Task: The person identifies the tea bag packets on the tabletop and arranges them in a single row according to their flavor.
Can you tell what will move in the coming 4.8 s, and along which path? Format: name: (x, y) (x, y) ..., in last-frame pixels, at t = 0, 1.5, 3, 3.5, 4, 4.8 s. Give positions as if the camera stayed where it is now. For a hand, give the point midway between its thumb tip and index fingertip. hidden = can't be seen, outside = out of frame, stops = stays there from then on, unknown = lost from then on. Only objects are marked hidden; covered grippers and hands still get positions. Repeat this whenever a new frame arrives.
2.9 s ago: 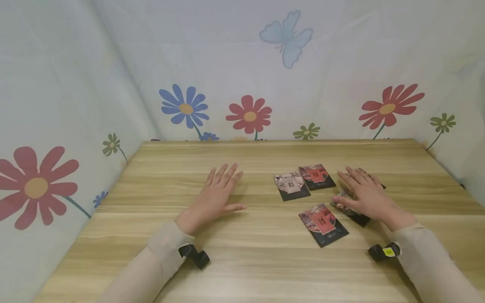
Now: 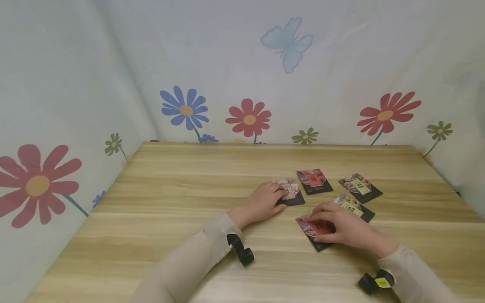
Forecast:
pale pink and black tea packet: (289, 192) (272, 202) (255, 206) (250, 208) (243, 209) (240, 209)
left hand: (281, 197) (265, 206) (247, 212) (243, 213) (237, 214) (234, 215)

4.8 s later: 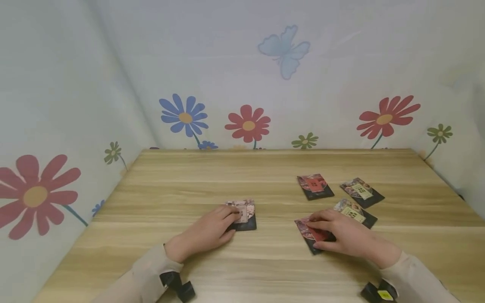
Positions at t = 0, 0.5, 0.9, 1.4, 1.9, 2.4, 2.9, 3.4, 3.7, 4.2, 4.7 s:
red and black tea packet: (316, 234) (312, 230) (304, 226) (291, 220) (281, 216) (273, 215) stops
right hand: (302, 232) (297, 229) (290, 225) (277, 219) (267, 216) (259, 214) (255, 214) (258, 210) (272, 199) (291, 191) (303, 187)

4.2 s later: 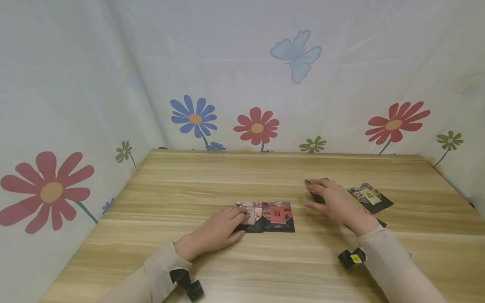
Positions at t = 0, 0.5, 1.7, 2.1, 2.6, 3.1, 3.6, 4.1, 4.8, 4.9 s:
red and black tea packet: (323, 190) (322, 190) (324, 192) (323, 192) (323, 193) (322, 196) (320, 198) (318, 201) (314, 205) (314, 205)
right hand: (299, 194) (311, 190) (314, 195) (313, 196) (313, 197) (311, 200) (310, 204) (308, 207) (304, 210) (304, 212)

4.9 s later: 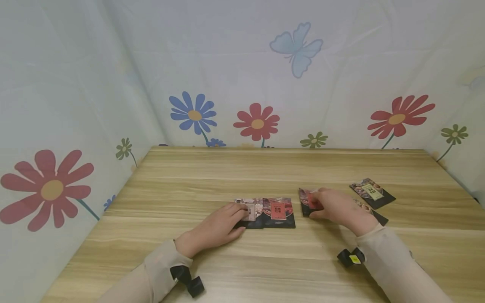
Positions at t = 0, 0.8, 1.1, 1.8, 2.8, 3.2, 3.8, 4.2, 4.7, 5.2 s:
red and black tea packet: (314, 202) (311, 209) stops
yellow and black tea packet: (365, 215) (365, 215) (365, 215) (365, 215) (365, 215) (362, 220) (362, 219) (361, 219) (355, 216) (352, 215)
right hand: (305, 209) (303, 217) (302, 218) (299, 219) (319, 209) (333, 214) (343, 216) (342, 216) (337, 214) (335, 212)

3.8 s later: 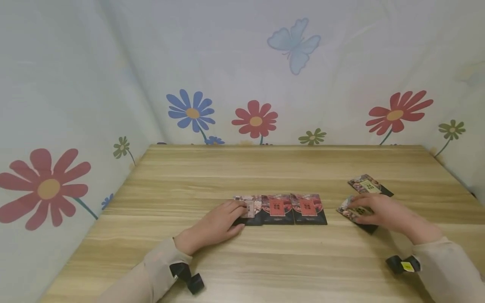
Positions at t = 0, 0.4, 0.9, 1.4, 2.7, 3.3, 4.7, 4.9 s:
yellow and black tea packet: (361, 215) (360, 214) (354, 212) (351, 211) (344, 210) (341, 209) stops
right hand: (342, 212) (341, 212) (336, 210) (334, 209) (327, 205) (324, 204) (326, 199) (332, 195)

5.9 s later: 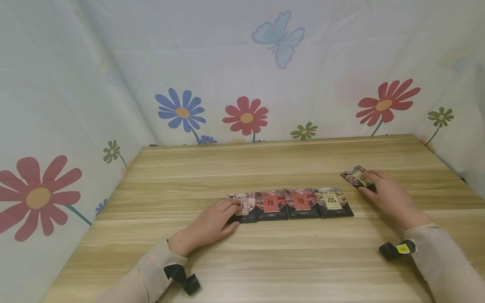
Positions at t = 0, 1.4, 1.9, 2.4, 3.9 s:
right hand: (352, 180) (350, 186) (351, 188) (351, 191) unknown

